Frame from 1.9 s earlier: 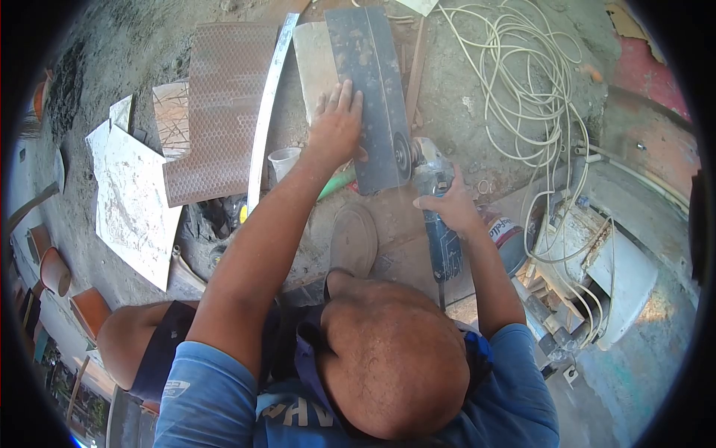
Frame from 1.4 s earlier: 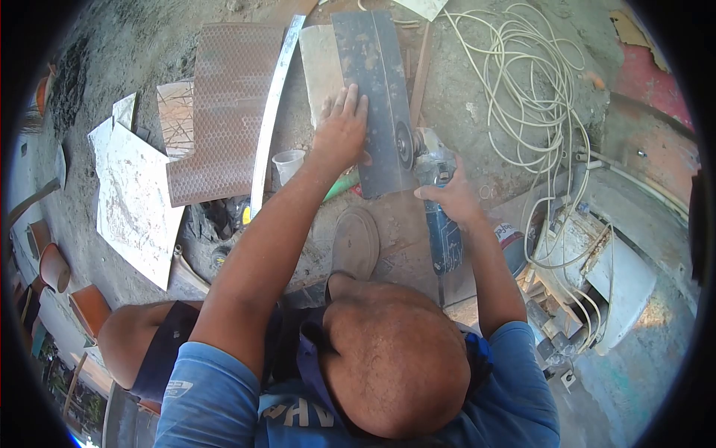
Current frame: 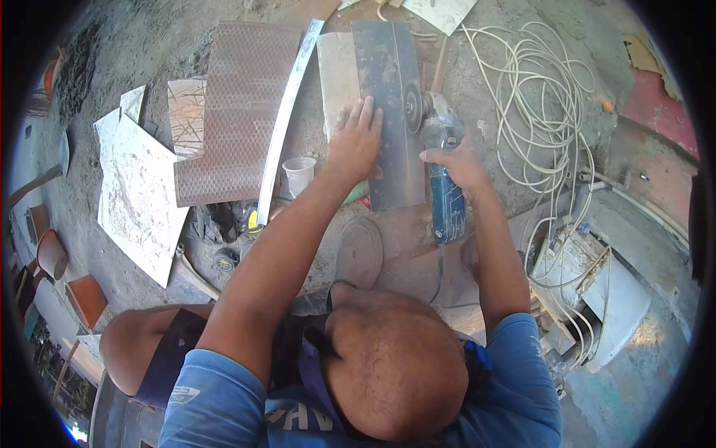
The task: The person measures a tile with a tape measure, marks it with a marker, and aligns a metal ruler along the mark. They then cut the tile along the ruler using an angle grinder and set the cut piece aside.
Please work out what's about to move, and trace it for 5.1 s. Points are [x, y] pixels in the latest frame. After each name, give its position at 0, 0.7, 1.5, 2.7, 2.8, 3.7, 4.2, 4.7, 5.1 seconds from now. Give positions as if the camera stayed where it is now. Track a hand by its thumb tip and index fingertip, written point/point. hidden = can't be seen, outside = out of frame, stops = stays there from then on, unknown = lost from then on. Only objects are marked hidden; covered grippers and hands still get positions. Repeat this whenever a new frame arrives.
blue angle grinder: [443, 161] [442, 134] [438, 98] [486, 88] [497, 98] [418, 110] [388, 58] [383, 59] [388, 55]
long dark gray tile: [392, 114] [392, 114] hidden [384, 104] [384, 104] [384, 104] [379, 104] [388, 106] [385, 99]
right hand: [424, 155]/[454, 123] [422, 125]/[449, 97] [415, 86]/[444, 64] [465, 78]/[519, 63] [489, 90]/[525, 87] [403, 156]/[423, 127] [371, 94]/[401, 76] [372, 94]/[405, 68] [372, 88]/[402, 71]

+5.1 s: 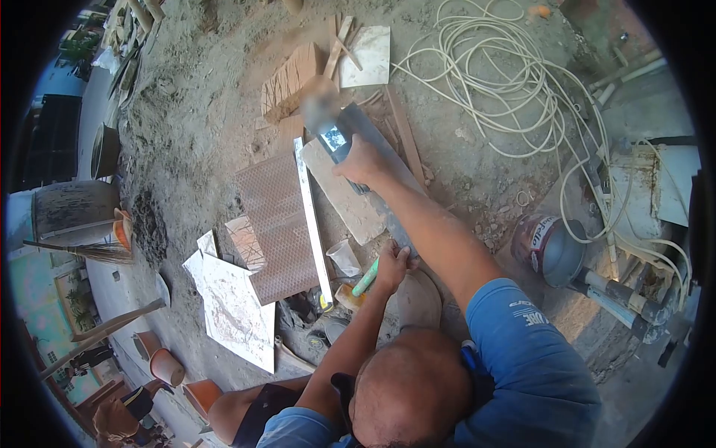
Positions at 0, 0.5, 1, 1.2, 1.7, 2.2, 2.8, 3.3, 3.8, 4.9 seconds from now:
left hand: [408, 247]/[406, 246] [398, 231]/[403, 234] stops

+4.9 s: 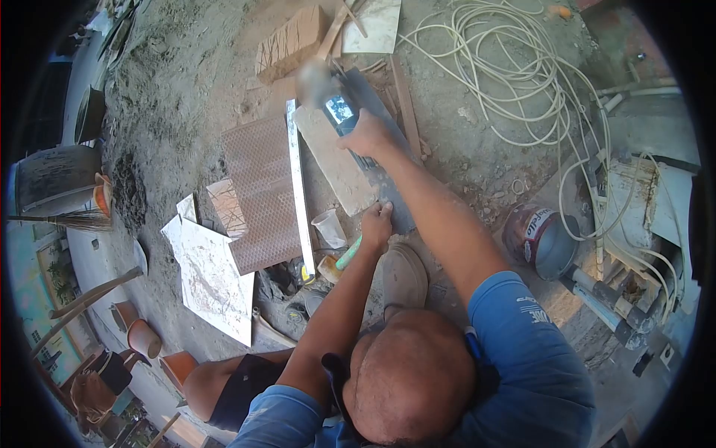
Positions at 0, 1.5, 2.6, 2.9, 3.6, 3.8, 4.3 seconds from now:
blue angle grinder: [341, 113] [356, 135] [364, 149] [362, 148] [341, 115] [337, 108] [354, 133]
right hand: [343, 146]/[364, 119] [360, 168]/[379, 141] [369, 183]/[388, 156] [368, 182]/[387, 155] [346, 148]/[365, 123] [340, 141]/[361, 114] [359, 167]/[378, 140]

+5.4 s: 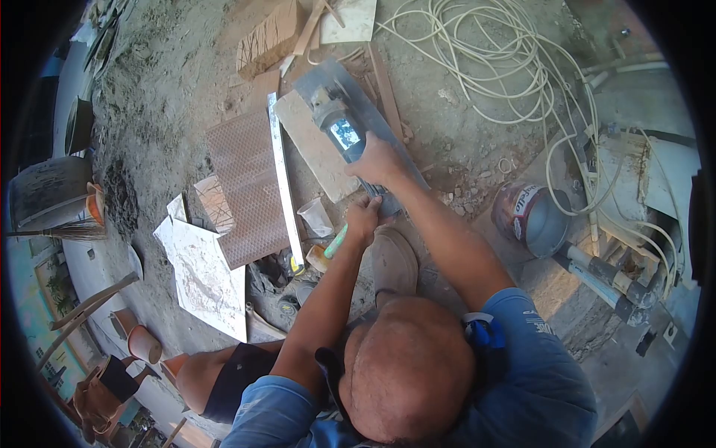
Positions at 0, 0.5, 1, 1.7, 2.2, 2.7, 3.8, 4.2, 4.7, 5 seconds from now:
blue angle grinder: [346, 137] [352, 144] [359, 154] [371, 171] [379, 182] [387, 192] [402, 213] [409, 223] [418, 236] [425, 245]
right hand: [353, 171]/[374, 137] [360, 176]/[376, 147] [366, 189]/[384, 158] [377, 207]/[394, 177] [386, 218]/[404, 186] [393, 229]/[411, 192] [408, 248]/[426, 213] [414, 258]/[433, 222] [423, 270]/[440, 235] [430, 281]/[446, 245]

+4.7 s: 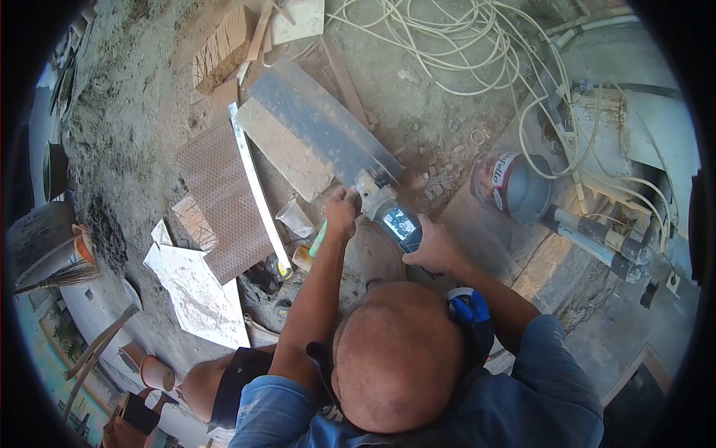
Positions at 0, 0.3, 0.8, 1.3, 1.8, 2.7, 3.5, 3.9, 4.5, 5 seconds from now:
blue angle grinder: [397, 222] [406, 230] [383, 206] [353, 175] [389, 211] [376, 193] [387, 132] [368, 126] [324, 120] [287, 108]
left hand: [354, 187]/[357, 195] [356, 184]/[360, 193] [356, 187]/[362, 184] [355, 185]/[361, 183] [355, 186]/[361, 186] [353, 184]/[360, 188] [351, 186]/[357, 191] [351, 181]/[357, 186] [346, 184]/[308, 158] [359, 198]/[321, 155]
right hand: [408, 256]/[420, 217] [416, 265]/[428, 227] [396, 242]/[407, 205] [364, 210]/[375, 173] [400, 246]/[412, 211] [387, 230]/[397, 196] [391, 168]/[409, 137] [380, 159]/[395, 128] [331, 158]/[351, 123] [296, 143]/[313, 113]

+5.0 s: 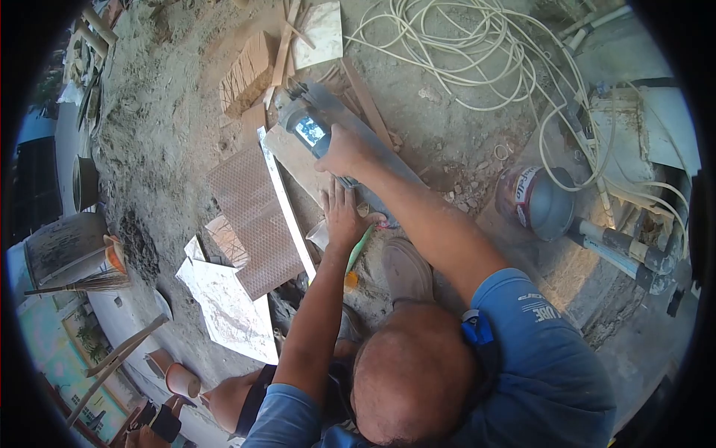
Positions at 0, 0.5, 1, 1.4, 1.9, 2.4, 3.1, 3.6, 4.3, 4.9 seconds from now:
blue angle grinder: [312, 133] [310, 133] [316, 135] [317, 139] [317, 138] [314, 134] [299, 121] [320, 140] [338, 157] [337, 156]
left hand: [385, 219]/[348, 177] [382, 216]/[343, 178] [377, 198]/[381, 200] [377, 197]/[381, 200] [377, 198]/[381, 202] [377, 198]/[381, 202] [376, 198]/[381, 203] [373, 200]/[380, 202] [372, 201]/[378, 197] [375, 202]/[379, 196]
right hand: [322, 167]/[337, 137] [321, 167]/[337, 137] [326, 168]/[341, 137] [326, 172]/[342, 140] [328, 172]/[344, 140] [325, 167]/[340, 138] [310, 153]/[326, 124] [332, 172]/[345, 143] [351, 190]/[365, 160] [349, 189]/[363, 159]

